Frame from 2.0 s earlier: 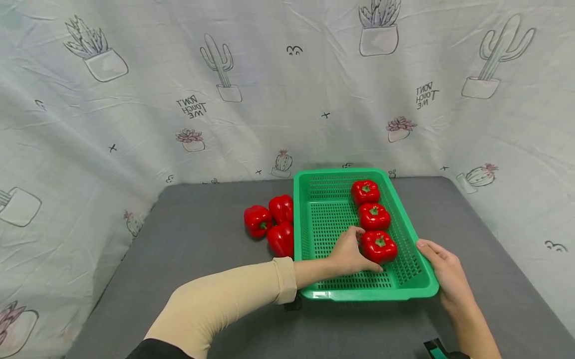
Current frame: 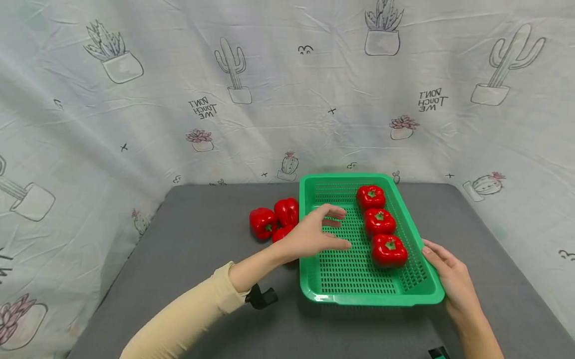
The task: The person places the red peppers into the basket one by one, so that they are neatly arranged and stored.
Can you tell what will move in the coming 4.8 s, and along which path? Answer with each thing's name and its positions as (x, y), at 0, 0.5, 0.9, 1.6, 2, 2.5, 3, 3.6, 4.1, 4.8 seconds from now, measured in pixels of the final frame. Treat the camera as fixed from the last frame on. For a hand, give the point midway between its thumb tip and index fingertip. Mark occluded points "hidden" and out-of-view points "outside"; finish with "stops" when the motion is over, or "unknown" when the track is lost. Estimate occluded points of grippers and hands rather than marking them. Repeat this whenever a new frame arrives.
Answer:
red bell pepper: (263, 223) (263, 223) (263, 223) (263, 223) (263, 224) (261, 227) (256, 235) (258, 234) (259, 231) (256, 222)
left hand: (346, 230) (274, 216) (255, 222) (255, 218) (261, 224) (261, 227) (256, 236) (257, 234) (257, 227) (253, 218)

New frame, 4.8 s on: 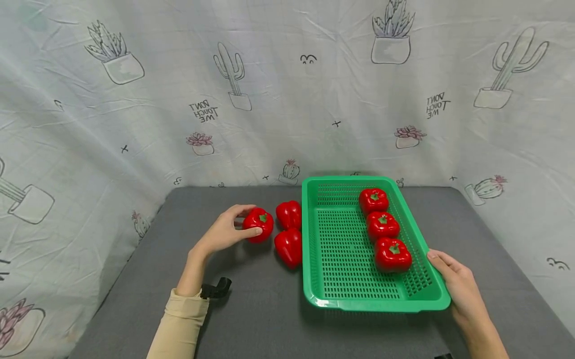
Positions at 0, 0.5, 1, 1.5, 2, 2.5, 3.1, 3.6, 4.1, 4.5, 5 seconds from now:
red bell pepper: (258, 224) (256, 216) (255, 209) (257, 208) (274, 213) (316, 212) (340, 207) (347, 198) (350, 200) stops
left hand: (255, 220) (252, 212) (249, 203) (250, 201) (267, 208) (310, 204) (336, 199) (343, 192) (347, 196) (347, 198) (346, 201)

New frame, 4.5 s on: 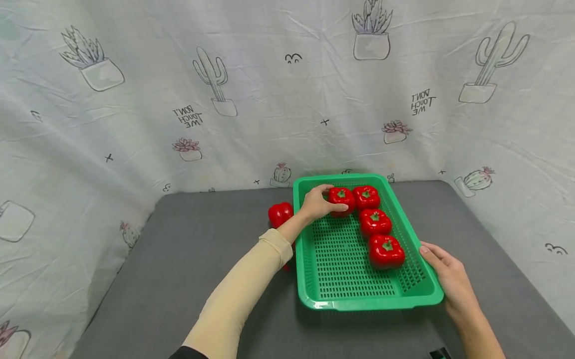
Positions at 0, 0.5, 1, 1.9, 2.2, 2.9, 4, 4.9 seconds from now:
left hand: (338, 197) (338, 200) (337, 205) (339, 195) (330, 191) (267, 214) (277, 239) (279, 244)

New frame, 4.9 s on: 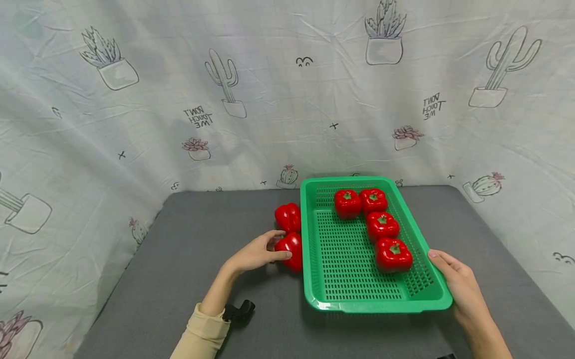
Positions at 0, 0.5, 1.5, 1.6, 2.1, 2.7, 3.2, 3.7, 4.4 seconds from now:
red bell pepper: (290, 251) (290, 252) (287, 251) (287, 251) (285, 250) (276, 237) (274, 228) (280, 225) (288, 224)
left hand: (285, 246) (286, 247) (282, 247) (282, 247) (279, 245) (269, 232) (266, 224) (271, 221) (279, 221)

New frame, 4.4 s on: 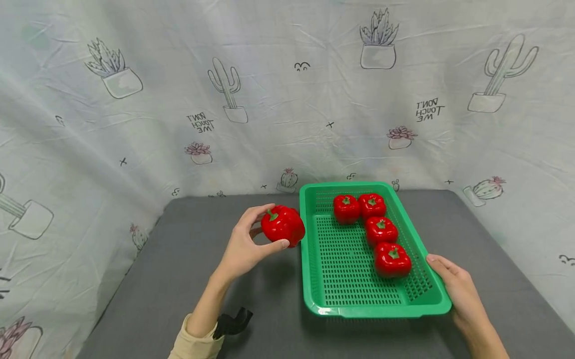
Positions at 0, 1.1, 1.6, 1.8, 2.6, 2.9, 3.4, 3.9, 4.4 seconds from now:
red bell pepper: (283, 226) (319, 235) (339, 226) (344, 223) (351, 233) stops
left hand: (277, 225) (317, 236) (339, 225) (341, 221) (349, 231) stops

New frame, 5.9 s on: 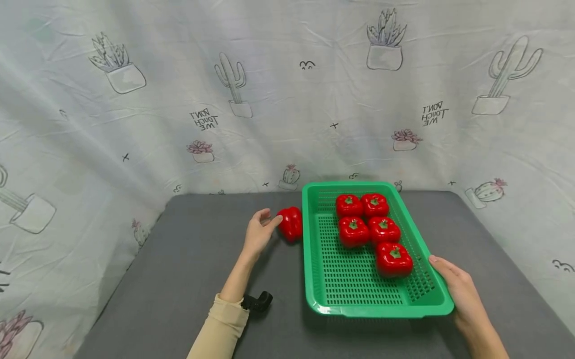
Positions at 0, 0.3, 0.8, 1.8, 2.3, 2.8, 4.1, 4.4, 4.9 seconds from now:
red bell pepper: (290, 223) (290, 223) (291, 224) (293, 226) (293, 227) (294, 229) (289, 223) (287, 219) (280, 208)
left hand: (271, 214) (273, 216) (280, 220) (285, 225) (286, 224) (286, 225) (283, 219) (281, 216) (274, 204)

